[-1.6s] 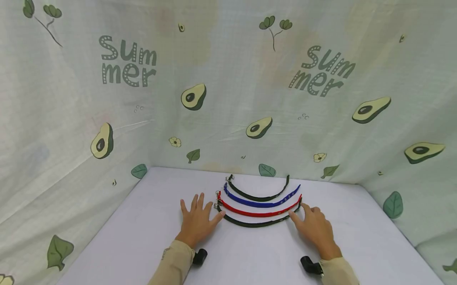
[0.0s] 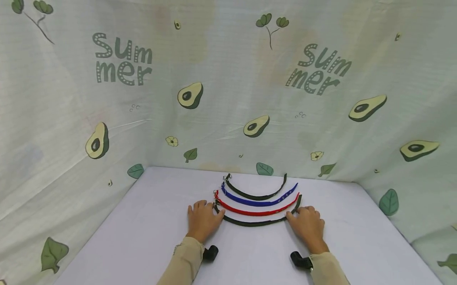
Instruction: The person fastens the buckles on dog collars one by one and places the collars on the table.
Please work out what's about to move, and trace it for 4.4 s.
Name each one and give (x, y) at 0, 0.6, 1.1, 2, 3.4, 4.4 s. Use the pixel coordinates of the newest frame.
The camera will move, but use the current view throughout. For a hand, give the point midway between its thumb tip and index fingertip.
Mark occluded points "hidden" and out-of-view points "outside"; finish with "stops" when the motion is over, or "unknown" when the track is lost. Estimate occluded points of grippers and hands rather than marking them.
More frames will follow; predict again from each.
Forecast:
dark green dog collar: (255, 224) (254, 224) (255, 227) (258, 239) (254, 249) (254, 250)
left hand: (218, 212) (219, 212) (219, 206) (227, 200) (234, 201) (238, 199)
right hand: (296, 216) (297, 214) (295, 210) (290, 208) (277, 208) (268, 206)

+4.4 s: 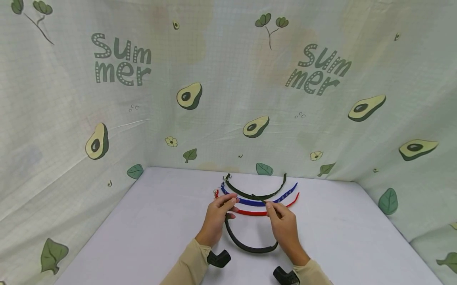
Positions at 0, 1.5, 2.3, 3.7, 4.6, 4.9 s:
dark green dog collar: (254, 250) (253, 258) (255, 257) (257, 241) (254, 251) (253, 253)
left hand: (238, 199) (248, 208) (253, 210) (251, 207) (255, 212) (256, 214)
right hand: (268, 207) (255, 213) (250, 215) (260, 209) (266, 199) (266, 199)

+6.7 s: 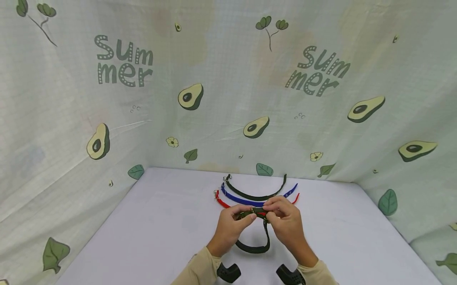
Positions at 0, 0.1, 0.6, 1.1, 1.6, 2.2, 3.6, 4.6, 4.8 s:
left hand: (257, 215) (257, 215) (255, 212) (254, 213) (249, 207) (244, 202) (259, 213) (251, 209) (251, 209)
right hand: (268, 214) (268, 214) (263, 213) (254, 213) (258, 214) (259, 213) (260, 208) (264, 212) (265, 211)

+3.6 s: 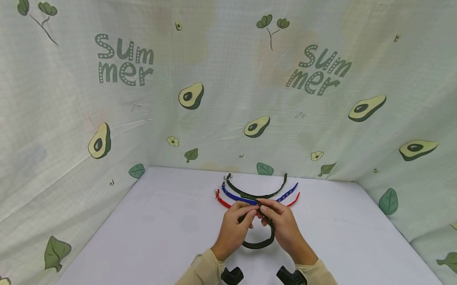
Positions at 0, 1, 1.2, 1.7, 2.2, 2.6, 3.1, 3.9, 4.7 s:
left hand: (260, 212) (251, 208) (251, 208) (258, 211) stops

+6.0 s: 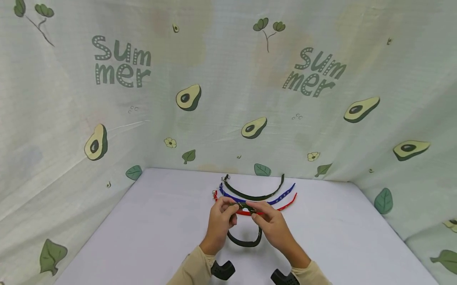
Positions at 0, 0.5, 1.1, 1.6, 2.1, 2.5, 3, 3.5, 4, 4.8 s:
dark green dog collar: (245, 244) (243, 247) (243, 254) (237, 256) (231, 253) (224, 253) (211, 248) (200, 246) (198, 246) (185, 226)
left hand: (239, 207) (234, 209) (234, 215) (226, 221) (220, 218) (212, 220) (200, 219) (187, 222) (183, 224) (193, 211)
right hand: (250, 212) (250, 214) (249, 217) (241, 218) (242, 223) (237, 229) (224, 232) (213, 231) (212, 228) (240, 220)

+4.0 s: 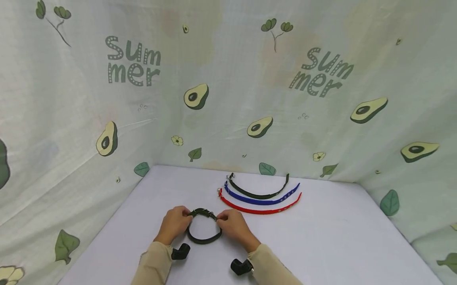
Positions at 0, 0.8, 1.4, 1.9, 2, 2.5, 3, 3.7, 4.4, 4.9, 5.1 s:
dark green dog collar: (204, 241) (191, 222) stops
red dog collar: (258, 212) (258, 212) (258, 212) (258, 212) (258, 212) (258, 212) (265, 210) (266, 212) (267, 216) (270, 216) (271, 218)
left hand: (189, 220) (199, 207) (220, 206) (233, 211) (234, 212) (240, 208) (238, 212) (240, 209) (241, 206) (242, 199) (240, 195)
right hand: (218, 225) (244, 217) (273, 212) (288, 211) (290, 210) (290, 210) (289, 213) (292, 213) (291, 209) (291, 207) (293, 203)

